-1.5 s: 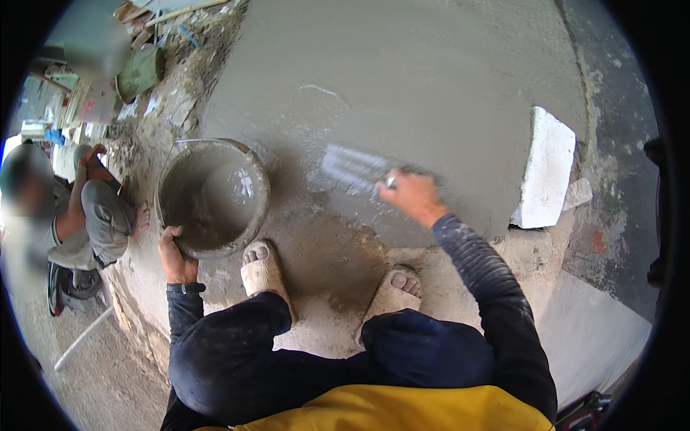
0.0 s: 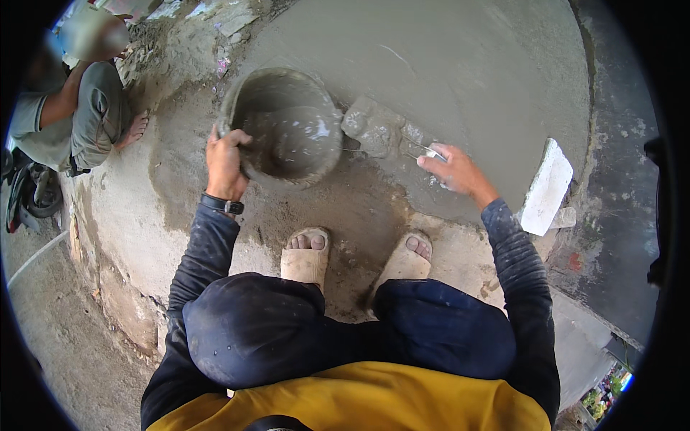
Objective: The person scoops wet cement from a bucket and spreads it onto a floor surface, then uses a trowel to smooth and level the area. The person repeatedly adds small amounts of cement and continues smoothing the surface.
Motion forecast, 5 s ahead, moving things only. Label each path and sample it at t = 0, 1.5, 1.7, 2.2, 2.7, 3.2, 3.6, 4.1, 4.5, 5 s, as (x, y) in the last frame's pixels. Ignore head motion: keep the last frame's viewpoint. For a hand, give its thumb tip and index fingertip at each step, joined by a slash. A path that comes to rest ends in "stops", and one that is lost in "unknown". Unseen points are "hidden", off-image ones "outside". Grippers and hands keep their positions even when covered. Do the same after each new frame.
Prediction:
round cement-coated bucket: (281, 127) (208, 169) (207, 171) (206, 172) (212, 172) (214, 172) (212, 173) (204, 175) stops
rectangular steel trowel: (404, 143) (397, 187) (442, 190) (440, 162) (389, 179) (376, 125) (388, 126) (383, 142) (493, 199) (389, 112)
left hand: (248, 136)/(240, 115) (175, 198)/(178, 191) (174, 201)/(177, 194) (175, 201)/(177, 194) (178, 200)/(181, 194) (180, 201)/(183, 193) (181, 200)/(183, 193) (176, 202)/(179, 194) (170, 199)/(174, 190) (173, 199)/(177, 188)
right hand: (421, 161)/(430, 162) (404, 206)/(416, 203) (445, 205)/(455, 205) (444, 170)/(454, 170) (398, 192)/(410, 184) (367, 120)/(381, 123) (391, 138)/(407, 139) (384, 161)/(401, 158) (506, 189)/(500, 198) (388, 114)/(402, 120)

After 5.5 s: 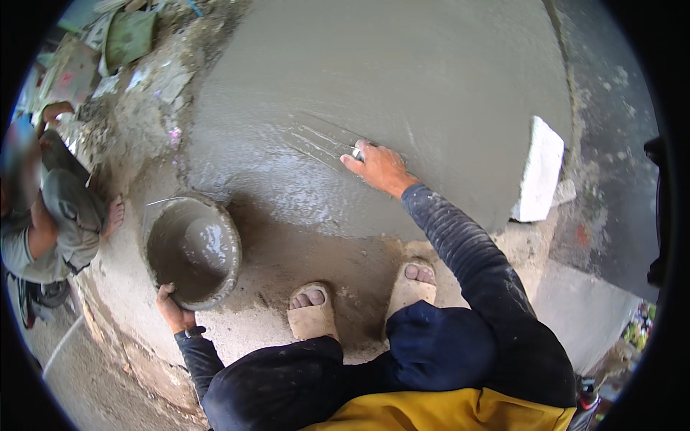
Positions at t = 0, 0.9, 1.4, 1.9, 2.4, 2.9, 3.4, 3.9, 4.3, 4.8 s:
round cement-coated bucket: (193, 251) (238, 196) (444, 149) (509, 165) (492, 146) (453, 133) (391, 163) (398, 165) (405, 171) (403, 164)
rectangular steel trowel: (341, 149) (502, 184) (515, 159) (499, 194) (510, 223) (495, 228) (486, 203) (486, 201) (470, 224) (498, 196)
left hand: (171, 287)/(172, 274) (180, 232)/(180, 227) (422, 139)/(412, 91) (502, 155)/(512, 121) (488, 136)/(489, 105) (428, 111)/(423, 76) (346, 160)/(318, 125) (352, 158)/(337, 122) (358, 166)/(343, 128) (351, 168)/(335, 140)
right hand: (349, 160)/(368, 150) (500, 198)/(505, 199) (502, 187)/(505, 169) (499, 197)/(500, 184) (508, 243)/(515, 236) (498, 239)/(504, 234) (489, 218)/(496, 212) (489, 218)/(495, 217) (475, 235)/(484, 229) (493, 213)/(498, 213)

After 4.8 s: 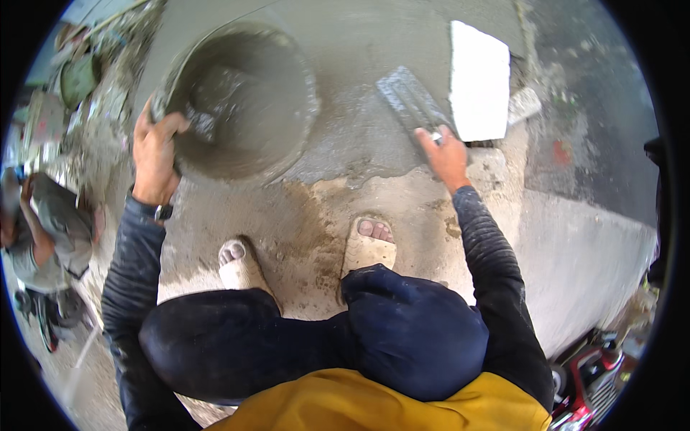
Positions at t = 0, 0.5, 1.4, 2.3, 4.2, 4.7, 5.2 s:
round cement-coated bucket: (239, 103) (228, 108) (173, 127) (182, 122) (181, 138) (174, 139) (173, 133)
rectangular steel trowel: (422, 116) (430, 129) (396, 143) (391, 164) (345, 154) (338, 129) (381, 171)
left hand: (175, 122)/(171, 106) (164, 124)/(157, 103) (118, 151)/(116, 142) (128, 142)/(126, 131) (126, 155)/(124, 140) (120, 160)/(116, 142) (124, 154)/(120, 140)
right hand: (416, 135)/(431, 137) (435, 133)/(427, 141) (400, 140)/(385, 144) (396, 176)/(411, 166) (354, 159)/(370, 148) (348, 139)/(365, 130) (387, 185)/(398, 173)

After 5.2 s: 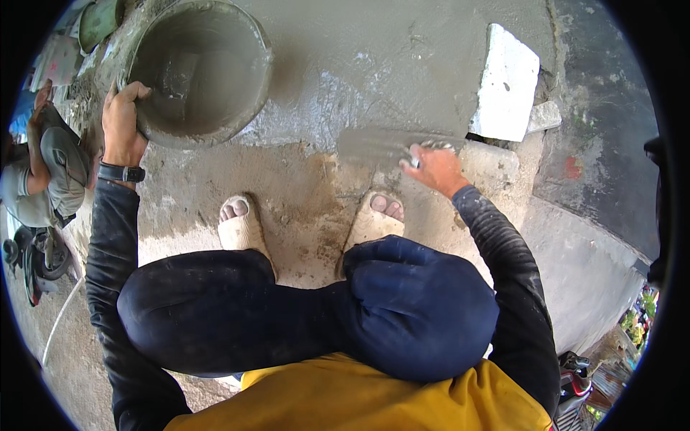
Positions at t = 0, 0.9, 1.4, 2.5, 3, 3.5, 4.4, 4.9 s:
round cement-coated bucket: (198, 73) (214, 70) (208, 72) (284, 17) (290, 4) (192, 45) (161, 136) (168, 117)
rectangular steel trowel: (400, 150) (443, 73) (396, 80) (343, 16) (410, 76) (369, 124) (466, 45) (369, 81)
left hand: (142, 88)/(139, 74) (155, 80)/(155, 70) (151, 91)/(151, 77) (242, 13)/outside outside (143, 57)/(141, 41) (127, 167)/(125, 163) (128, 150)/(128, 147)
right hand: (404, 164)/(416, 154) (445, 80)/(460, 84) (395, 91)/(409, 87) (327, 43)/(336, 29) (416, 101)/(429, 96) (370, 138)/(384, 127) (466, 31)/(475, 49) (367, 97)/(383, 92)

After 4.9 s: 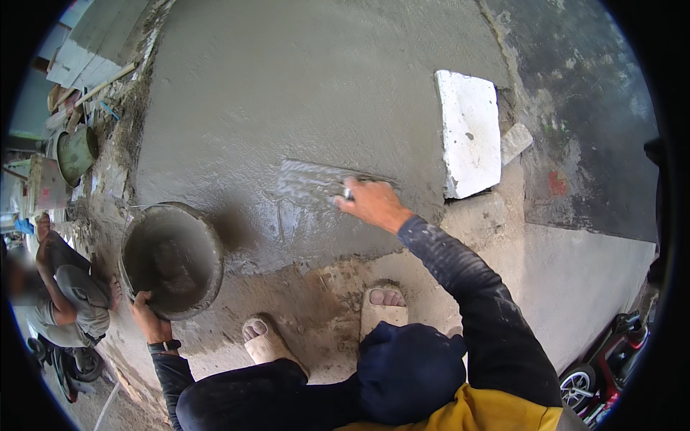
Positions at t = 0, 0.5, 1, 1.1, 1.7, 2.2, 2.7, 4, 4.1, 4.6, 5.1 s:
round cement-coated bucket: (170, 261) (169, 263) (168, 268) (165, 273) (169, 273) (170, 263) (170, 285) (188, 256) (188, 256) (197, 250) (176, 254)
rectangular steel trowel: (337, 185) (416, 180) (366, 160) (397, 143) (341, 158) (395, 180) (329, 241) (333, 163) (340, 147) (307, 200) (292, 207)
left hand: (145, 296)/(144, 292) (144, 293)/(146, 293) (145, 300)/(144, 298) (142, 306)/(141, 305) (146, 306)/(147, 305) (144, 296)/(144, 293) (150, 318)/(143, 309) (154, 253)/(150, 223) (155, 253)/(151, 220) (156, 253)/(149, 229) (137, 269)/(134, 249)
right hand: (340, 204)/(354, 189) (420, 181)/(427, 184) (384, 157)/(398, 160) (397, 146)/(406, 157) (335, 157)/(351, 146) (399, 184)/(401, 193) (340, 252)/(347, 234) (338, 171)/(354, 157) (340, 154)/(357, 141) (317, 210)/(330, 196) (279, 212)/(296, 193)

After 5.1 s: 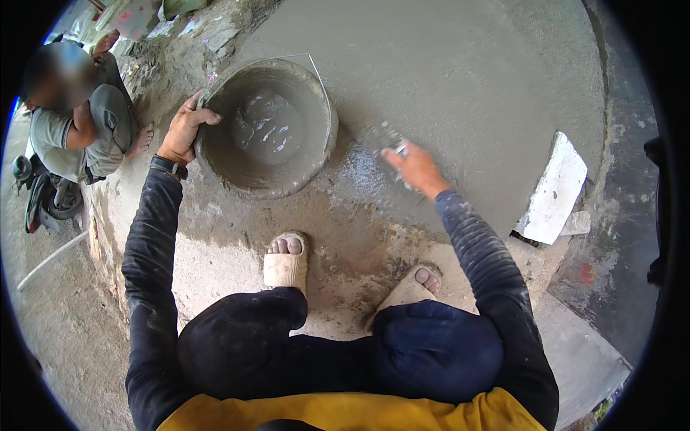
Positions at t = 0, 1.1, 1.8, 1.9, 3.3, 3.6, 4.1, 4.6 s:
round cement-coated bucket: (265, 127) (247, 109) (237, 148) (236, 151) (272, 136) (296, 137) (293, 131) (217, 165)
rectangular steel trowel: (397, 154) (403, 197) (529, 138) (516, 125) (359, 114) (358, 125) (360, 148) (549, 140)
left hand: (211, 117)/(219, 96) (196, 112)/(198, 104) (189, 150)/(192, 144) (188, 153)/(191, 147) (233, 137)/(229, 109) (260, 135)/(253, 106) (242, 135)/(233, 114) (177, 185)/(179, 185)
right hand: (387, 151)/(404, 146) (401, 213)/(415, 201) (533, 128)/(532, 146) (517, 116)/(520, 132) (359, 150)/(376, 126) (330, 151)/(351, 132) (380, 152)/(394, 160) (533, 140)/(542, 145)

